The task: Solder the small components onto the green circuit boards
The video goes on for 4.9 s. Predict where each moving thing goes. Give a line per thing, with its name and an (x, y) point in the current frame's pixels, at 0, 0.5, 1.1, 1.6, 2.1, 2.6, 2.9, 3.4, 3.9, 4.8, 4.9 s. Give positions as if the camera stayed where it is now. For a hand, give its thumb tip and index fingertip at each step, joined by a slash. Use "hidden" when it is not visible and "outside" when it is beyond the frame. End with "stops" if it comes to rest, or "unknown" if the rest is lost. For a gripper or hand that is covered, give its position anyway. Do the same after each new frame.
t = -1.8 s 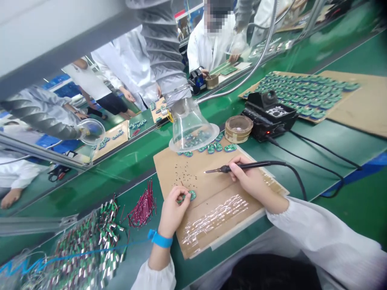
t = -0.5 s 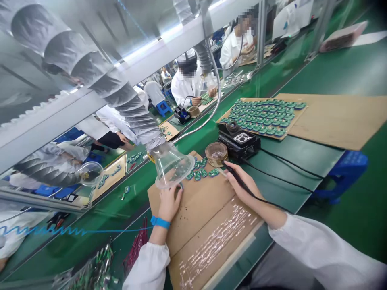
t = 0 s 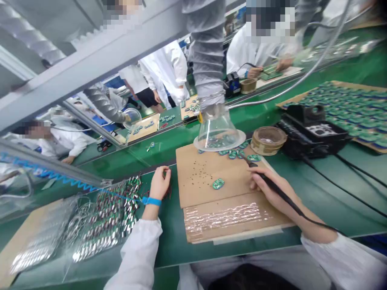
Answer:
black soldering iron: (266, 180) (214, 189) (249, 175) outside (245, 179) (216, 186) (215, 185) (230, 182) (236, 178) (235, 185) (235, 186)
small green circuit board: (218, 184) (210, 189) (208, 187) stops
left hand: (171, 171)/(171, 171) (165, 178)/(165, 181) (166, 180)/(164, 182) (154, 174)/(153, 174) (197, 185)/(200, 180) (199, 189)/(200, 192) (199, 190)/(201, 193) (201, 192)/(200, 196) stops
right hand: (254, 176)/(248, 170) (208, 192)/(202, 184) (241, 172)/(239, 161) outside (236, 179)/(232, 174) (210, 193)/(205, 183) (215, 195)/(205, 184) (221, 186)/(218, 179) (228, 178)/(230, 175) (227, 183)/(230, 185) (227, 184)/(229, 185)

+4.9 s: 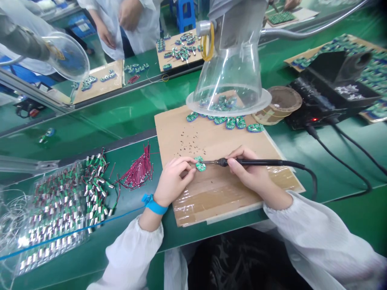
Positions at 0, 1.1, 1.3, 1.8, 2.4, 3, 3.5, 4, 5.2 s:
black soldering iron: (237, 163) (252, 154) (243, 154) (281, 137) outside (245, 149) (236, 160) stops
short red wire: (194, 164) (191, 164) (192, 166) (189, 163) (180, 159) (194, 166) stops
left hand: (194, 170)/(193, 176) (189, 166)/(188, 170) (191, 169)/(190, 173) (188, 166)/(188, 170) (180, 160)/(178, 164) (196, 170)/(195, 173) stops
right hand: (227, 161)/(229, 162) (247, 154)/(247, 148) (232, 156)/(235, 144) (278, 135)/(271, 129) outside (243, 145)/(243, 147) (232, 156)/(231, 160) (230, 159)/(229, 161) (228, 159)/(228, 160)

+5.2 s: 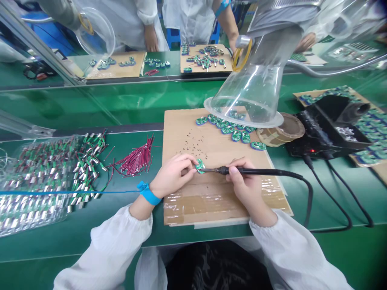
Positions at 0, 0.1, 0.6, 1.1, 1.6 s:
black soldering iron: (235, 171) (235, 171) (237, 169) (251, 163) (247, 162)
right hand: (229, 167)/(228, 169) (229, 167)/(228, 169) (231, 165)/(231, 167) (248, 161)/(247, 157) (240, 162)/(241, 152)

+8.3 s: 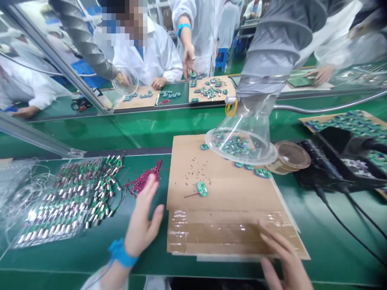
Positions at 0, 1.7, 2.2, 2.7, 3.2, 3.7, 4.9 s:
black soldering iron: (370, 147) (370, 147) (325, 168) (285, 187) (249, 204) (243, 206) (252, 201)
small green circuit board: hidden (185, 169) (193, 192) (196, 195) (197, 195) (197, 197) (194, 198)
left hand: (171, 201)/(171, 184) (181, 178)/(182, 173) (194, 196)/(196, 197) (196, 204)/(197, 204) (197, 200)/(198, 202) (197, 200)/(197, 203) (195, 201)/(197, 196)
right hand: (264, 253)/(260, 232) (246, 190)/(248, 179) unknown

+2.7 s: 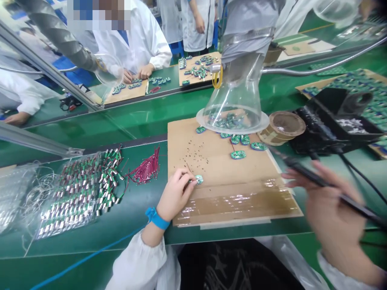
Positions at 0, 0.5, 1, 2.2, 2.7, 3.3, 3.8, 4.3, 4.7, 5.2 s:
black soldering iron: (279, 154) (243, 175) (239, 177) (247, 172) (248, 172) (247, 172) (253, 170) (249, 168) (248, 162) (214, 179)
small green circuit board: (238, 155) (238, 155) (238, 155) (238, 155) (238, 155) (238, 155) (238, 155) (238, 155) (235, 155) (204, 176)
small green circuit board: (198, 179) (199, 179) (200, 181) (196, 182) (194, 183) (196, 186) (157, 150) (118, 111) stops
short red wire: (233, 148) (233, 148) (233, 148) (233, 148) (233, 148) (233, 148) (233, 148) (233, 148) (232, 147) (200, 167)
left hand: (195, 183)/(196, 183) (196, 179)/(197, 181) (196, 179)/(196, 182) (195, 181)/(196, 176) (192, 188)/(196, 173) (191, 188)/(192, 185) (153, 151)/(152, 149) (144, 158)/(144, 150) (150, 164)/(152, 165) (147, 160)/(149, 163)

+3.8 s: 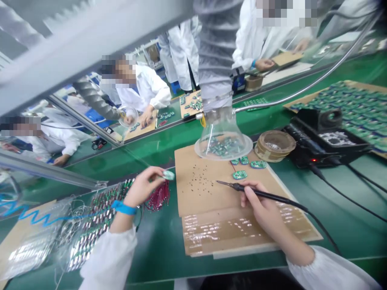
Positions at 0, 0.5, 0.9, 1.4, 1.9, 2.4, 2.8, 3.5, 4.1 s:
black soldering iron: (249, 190) (247, 188) (247, 181) (221, 199) (211, 198) (212, 198) (220, 200) (221, 203) (219, 204)
small green circuit board: (239, 175) (239, 175) (237, 175) (212, 199) (204, 199) (204, 196) stops
small green circuit board: (169, 175) (134, 144) stops
short red wire: (234, 168) (234, 168) (233, 168) (206, 190) (199, 189) stops
small silver component with leads: hidden hidden hidden hidden hidden (131, 184) (200, 198) (204, 202) (205, 204)
left hand: (164, 179)/(162, 177) (156, 185)/(156, 178) (162, 190)/(164, 191) (159, 187)/(161, 189) (137, 185)/(133, 184) (132, 180)/(133, 178) (201, 200)/(204, 202) (204, 207)/(206, 205) (205, 206)/(206, 209)
right hand: (246, 187)/(241, 185) (243, 189)/(237, 183) (242, 184)/(236, 173) (219, 203)/(209, 194) (208, 202)/(199, 193) (210, 199)/(200, 190) (210, 200)/(207, 197) (211, 203)/(210, 205) (209, 204)/(207, 207)

